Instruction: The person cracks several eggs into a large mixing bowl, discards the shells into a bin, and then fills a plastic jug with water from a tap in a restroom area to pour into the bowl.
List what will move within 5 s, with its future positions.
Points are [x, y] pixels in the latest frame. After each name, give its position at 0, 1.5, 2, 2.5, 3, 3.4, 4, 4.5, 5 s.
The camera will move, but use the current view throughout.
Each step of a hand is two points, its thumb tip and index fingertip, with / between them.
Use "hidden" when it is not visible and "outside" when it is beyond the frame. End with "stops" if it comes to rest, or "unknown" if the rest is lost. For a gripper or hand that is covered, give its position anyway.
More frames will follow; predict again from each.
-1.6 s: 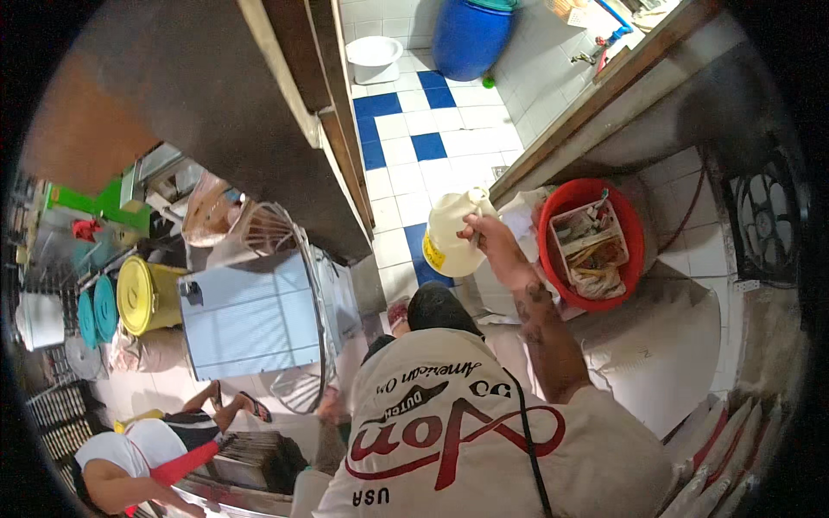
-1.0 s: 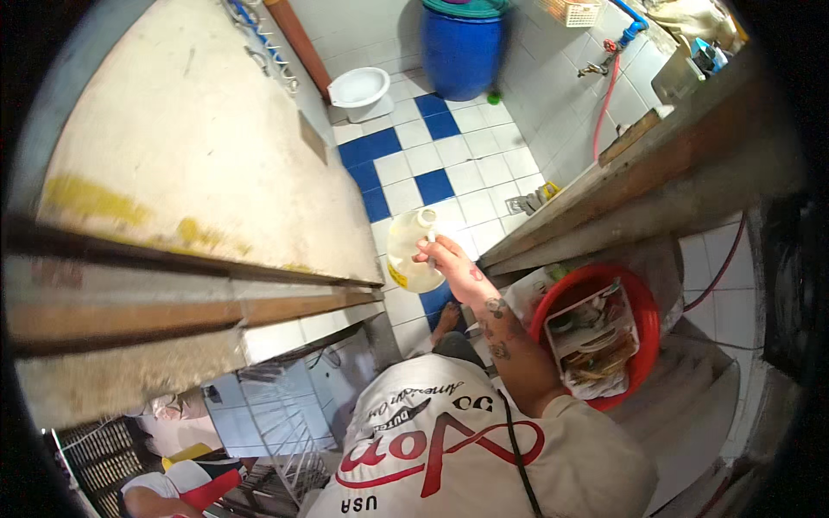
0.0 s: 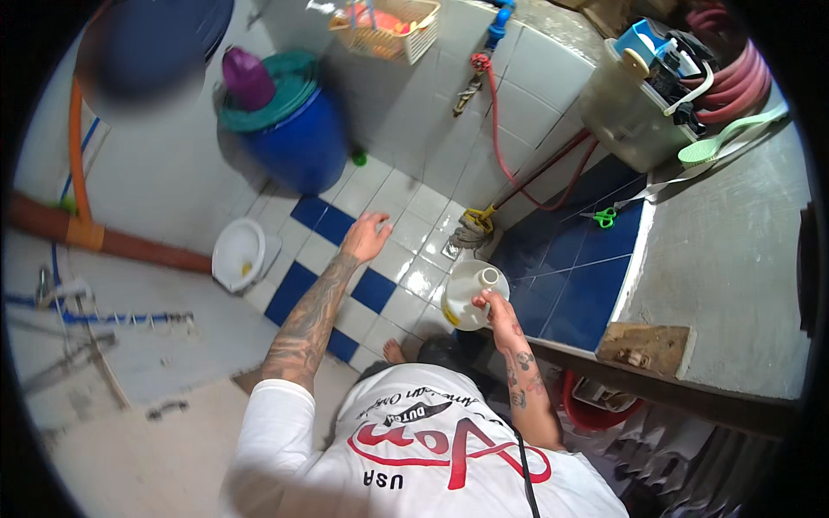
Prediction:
translucent plastic jug with yellow label: [471, 294] [445, 140] [447, 135] [449, 140] [453, 147] [451, 146] [447, 140] stops
left hand: [389, 227]/[385, 217] [472, 105]/[467, 99] [473, 104]/[468, 99] [471, 106]/[470, 97] [437, 116]/[435, 113] [305, 242]/[299, 250] [325, 197]/[326, 200] [324, 211]/[324, 217] [326, 204]/[324, 207]
right hand: [486, 290]/[475, 298] [458, 135]/[445, 150] [458, 131]/[446, 145] [457, 136]/[446, 148] [460, 141]/[451, 151] [464, 143]/[455, 151] [458, 136]/[450, 145] stops

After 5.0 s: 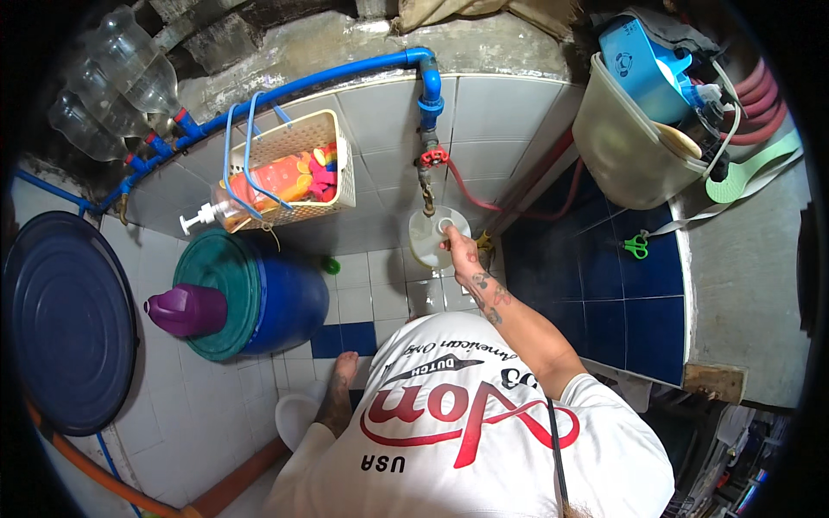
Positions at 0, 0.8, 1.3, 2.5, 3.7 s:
left hand: [357, 351]/[356, 352] [361, 347]/[361, 348] [378, 277]/[373, 272] [437, 193]/[424, 187] [437, 195]/[426, 184]

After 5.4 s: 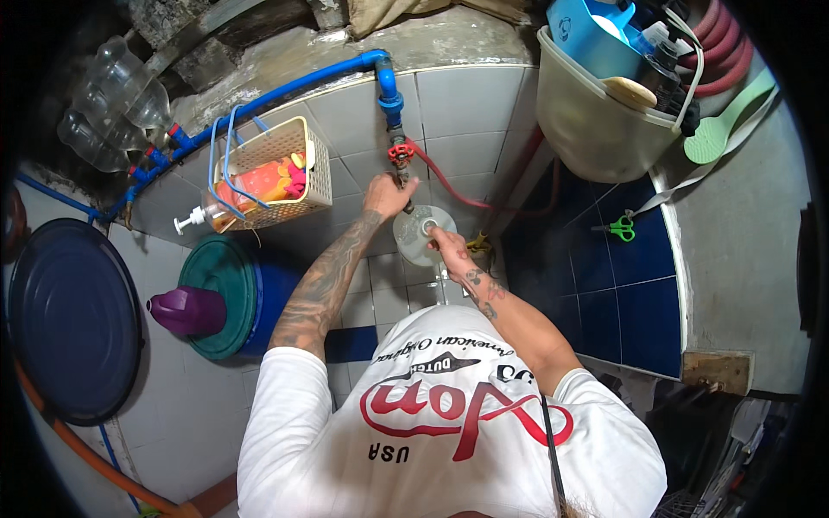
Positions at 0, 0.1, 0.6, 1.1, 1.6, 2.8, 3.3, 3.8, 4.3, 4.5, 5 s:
translucent plastic jug with yellow label: [421, 234] [422, 235] [425, 249] [468, 292] [543, 397] [661, 458] [681, 459] [699, 455] [716, 453] [713, 465] [706, 481]
left hand: [398, 181]/[396, 174] [404, 190]/[399, 187] [386, 198]/[379, 179] [331, 363]/[327, 347] [400, 301]/[405, 290] [681, 517]/outside [723, 415]/[725, 413] [724, 392]/[723, 391] [692, 368]/[692, 365] [689, 374]/[687, 371] [712, 399]/[708, 396]
right hand: [426, 230]/[423, 240] [431, 231]/[427, 241] [438, 248]/[432, 260] [475, 310]/[465, 317] [532, 428]/[521, 419] [635, 495]/[635, 489] [671, 477]/[669, 467] [692, 472]/[688, 467] [709, 463]/[708, 458] [708, 471]/[707, 465] [704, 485]/[703, 481]

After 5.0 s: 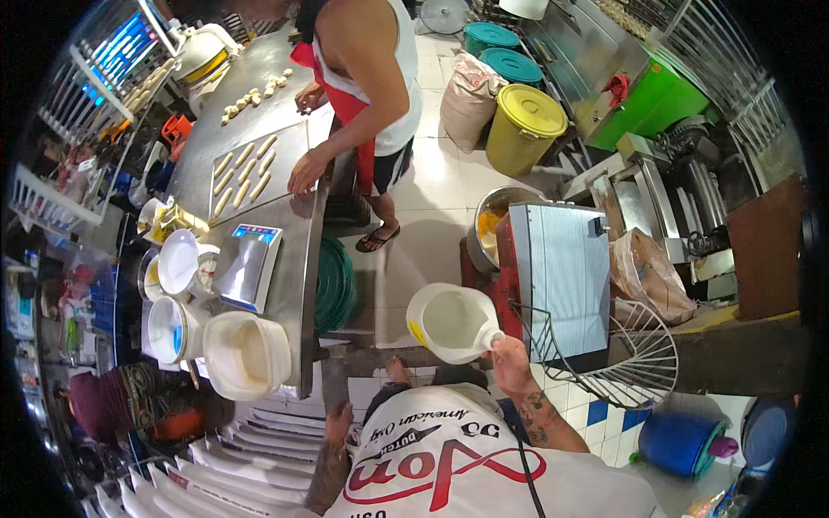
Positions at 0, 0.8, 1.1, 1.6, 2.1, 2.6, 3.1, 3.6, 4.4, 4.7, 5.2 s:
translucent plastic jug with yellow label: [452, 322] [471, 200] [489, 156] [522, 149] [540, 168] [517, 209] [517, 210] [514, 210] [530, 193] [509, 198] [519, 198]
left hand: [350, 407]/[348, 404] [367, 209]/[369, 211] [409, 141]/[411, 145] [426, 136]/[425, 139] [464, 94]/[462, 95] [513, 80]/[513, 83] [521, 89]/[518, 91] [514, 89]/[513, 91] [540, 112]/[540, 116] [554, 128]/[553, 133] [545, 186]/[545, 195]
right hand: [492, 341]/[481, 345] [493, 222]/[483, 224] [506, 178]/[497, 178] [521, 163]/[517, 166] [533, 175]/[533, 178] [526, 214]/[509, 210] [539, 219]/[518, 222] [541, 224]/[528, 228] [547, 194]/[536, 199] [513, 180]/[508, 184] [526, 184]/[517, 186]

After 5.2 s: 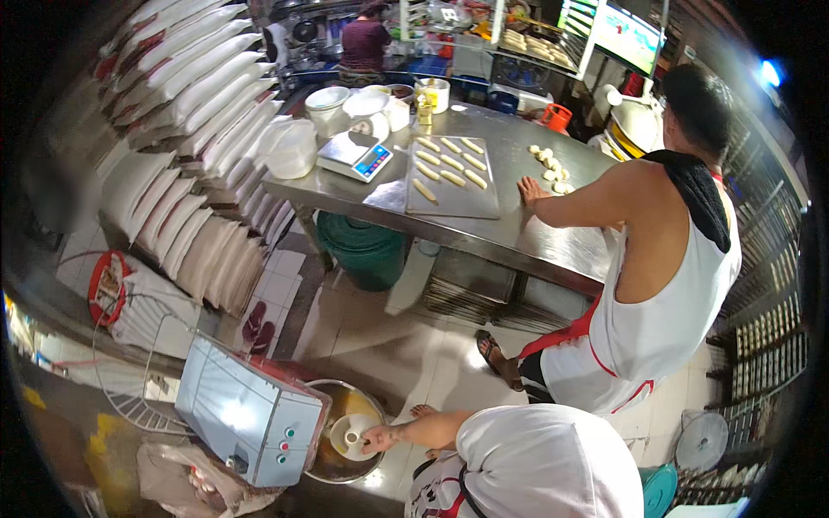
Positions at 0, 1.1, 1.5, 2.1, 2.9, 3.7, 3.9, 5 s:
translucent plastic jug with yellow label: [352, 436] [358, 434] [350, 442] [381, 408] [360, 264] [254, 246] [237, 245] [133, 322]
left hand: [365, 484]/[361, 481] outside outside [358, 476]/[355, 474] [199, 159]/[260, 147] [188, 207]/[191, 206] [162, 225]/[162, 219] [104, 273]/[97, 268]
right hand: [363, 454]/[372, 446] [346, 472]/[348, 468] [364, 454]/[370, 446] [397, 412]/[395, 409] [386, 275]/[383, 277] [263, 235]/[263, 242] [245, 236]/[250, 239] [133, 303]/[138, 309]

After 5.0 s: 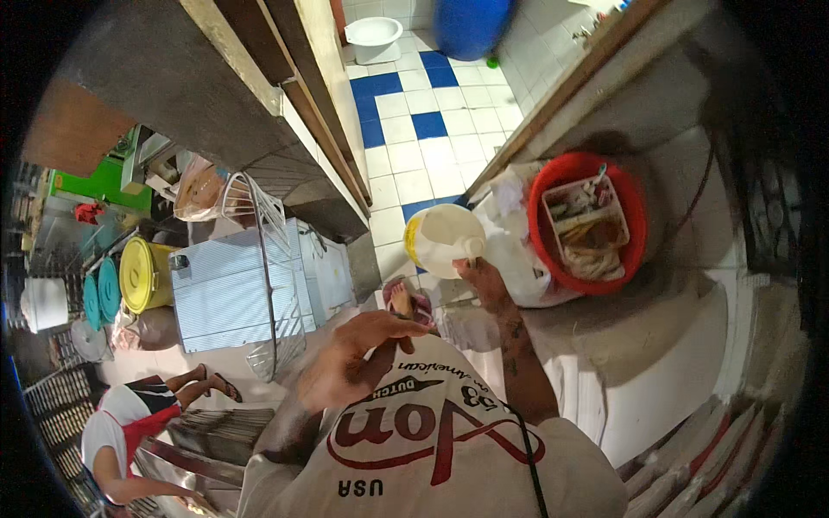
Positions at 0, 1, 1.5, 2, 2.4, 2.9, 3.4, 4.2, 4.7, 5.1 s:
translucent plastic jug with yellow label: [443, 240] [505, 80] [511, 73] [549, 51] [562, 48] [566, 45] [567, 56] [562, 46] stops
left hand: [385, 347]/[421, 337] [396, 107]/[396, 111] [424, 83]/[424, 85] [525, 21]/[523, 23] [590, 40]/[587, 39] [589, 42]/[586, 40] [590, 44]/[590, 45] [585, 40]/[588, 40] [592, 45]/[589, 49] [469, 41]/[468, 42]
right hand: [462, 267]/[456, 262] [511, 84]/[506, 86] [519, 78]/[514, 85] [561, 51]/[545, 62] [574, 48]/[560, 54] stops

